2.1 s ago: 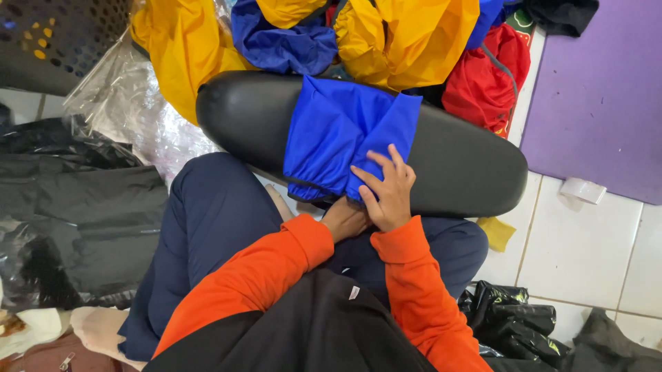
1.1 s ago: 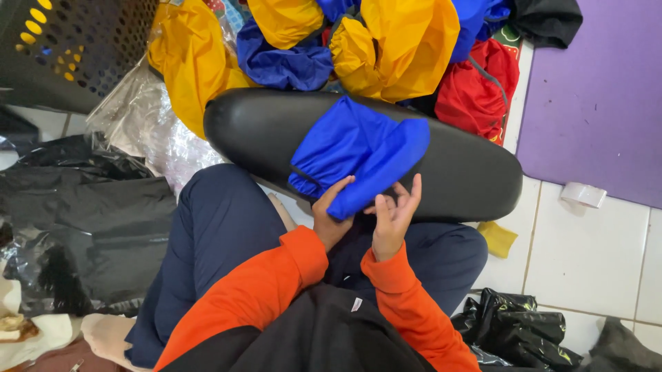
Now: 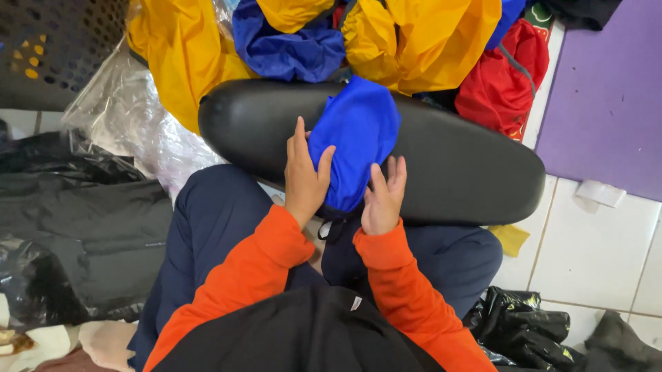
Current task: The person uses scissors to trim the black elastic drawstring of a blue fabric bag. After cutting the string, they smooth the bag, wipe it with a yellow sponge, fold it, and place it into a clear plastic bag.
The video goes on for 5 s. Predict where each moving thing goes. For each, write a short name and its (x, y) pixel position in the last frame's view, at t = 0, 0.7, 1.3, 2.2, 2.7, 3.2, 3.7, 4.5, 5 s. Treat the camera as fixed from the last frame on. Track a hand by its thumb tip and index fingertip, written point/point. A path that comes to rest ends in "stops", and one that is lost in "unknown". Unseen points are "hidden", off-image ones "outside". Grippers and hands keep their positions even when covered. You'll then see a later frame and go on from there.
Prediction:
blue fabric bag: (354, 139) (349, 184) (359, 157) (359, 152) (351, 146) (350, 146) (350, 205) (382, 204) (423, 195)
clear plastic bag: (134, 116) (134, 116) (134, 116) (134, 116) (134, 116) (134, 116) (134, 116) (119, 119) (274, 71)
left hand: (331, 147)/(299, 119) (328, 194)/(336, 187) (335, 164)/(322, 161) (346, 125)/(335, 120) (337, 114)/(336, 103) (341, 125)/(320, 103) (352, 182)/(353, 154) (90, 107)/(74, 107) (358, 156)/(375, 157)
right hand: (374, 166)/(405, 158) (366, 211)/(366, 208) (391, 152)/(384, 168) (391, 127)/(389, 139) (346, 142)/(354, 107) (355, 133)/(362, 124) (370, 173)/(362, 169) (409, 180)/(397, 199) (463, 190)/(436, 181)

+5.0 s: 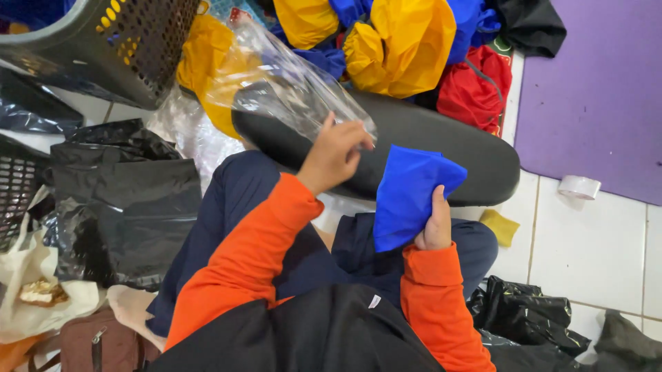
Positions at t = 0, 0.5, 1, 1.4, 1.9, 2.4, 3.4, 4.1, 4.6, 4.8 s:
blue fabric bag: (412, 192) (422, 169) (416, 174) (417, 177) (416, 168) (416, 161) (382, 185) (376, 197) (381, 199) (387, 191)
clear plastic bag: (295, 83) (307, 145) (310, 139) (308, 141) (315, 140) (316, 137) (307, 141) (306, 151) (325, 144) (325, 141)
left hand: (355, 152)/(367, 149) (351, 178)/(351, 158) (357, 163)/(345, 140) (349, 174)/(354, 145) (367, 162)/(362, 124) (364, 154)/(365, 151) (355, 164)/(363, 153) (357, 169)/(368, 154) (377, 177)/(393, 164) (376, 170)/(395, 154)
right hand: (443, 183)/(423, 181) (443, 163)/(421, 161) (438, 172)/(419, 162) (437, 170)/(418, 164) (441, 175)/(425, 164) (415, 178)/(446, 168) (392, 198)/(391, 165) (383, 189)/(382, 187) (386, 189)/(383, 174) (393, 182)/(404, 161)

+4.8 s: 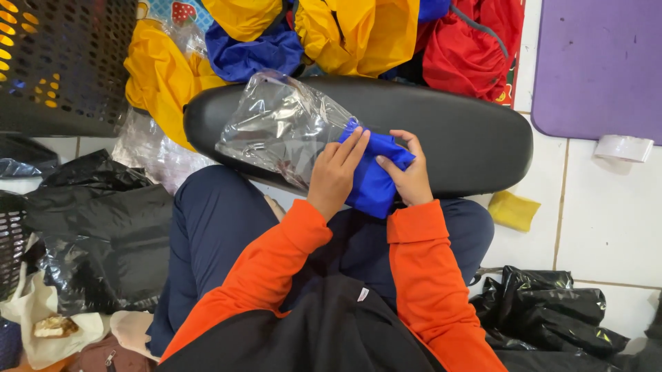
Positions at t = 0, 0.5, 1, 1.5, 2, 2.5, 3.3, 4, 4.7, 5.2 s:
blue fabric bag: (373, 170) (386, 162) (371, 179) (392, 184) (369, 169) (343, 178) (346, 169) (346, 148) (379, 140) (384, 122)
clear plastic bag: (288, 127) (294, 132) (279, 140) (288, 131) (271, 132) (263, 127) (278, 118) (267, 88) (335, 81) (358, 78)
left hand: (352, 151)/(370, 130) (343, 144)/(352, 146) (334, 144)/(343, 133) (332, 165)/(350, 133) (326, 159)/(339, 128) (328, 161)/(340, 129) (334, 160)/(349, 133) (336, 152)/(346, 118) (360, 167)/(385, 154) (373, 202)/(398, 196)
right hand: (379, 159)/(390, 132) (400, 154)/(409, 137) (377, 176)/(380, 161) (400, 172)/(424, 144) (371, 147)/(398, 143) (348, 149)/(345, 140) (352, 175)/(361, 171) (352, 167)/(381, 152) (400, 161)/(409, 150) (391, 153)/(434, 134)

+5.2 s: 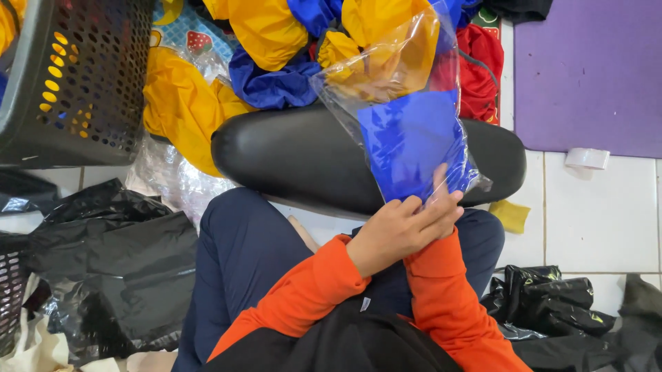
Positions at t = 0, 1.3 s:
blue fabric bag: (413, 145) (421, 115)
clear plastic bag: (401, 109) (414, 128)
left hand: (437, 215)/(458, 208) (393, 234)/(404, 176)
right hand: (421, 172)/(458, 155) (451, 138)/(434, 121)

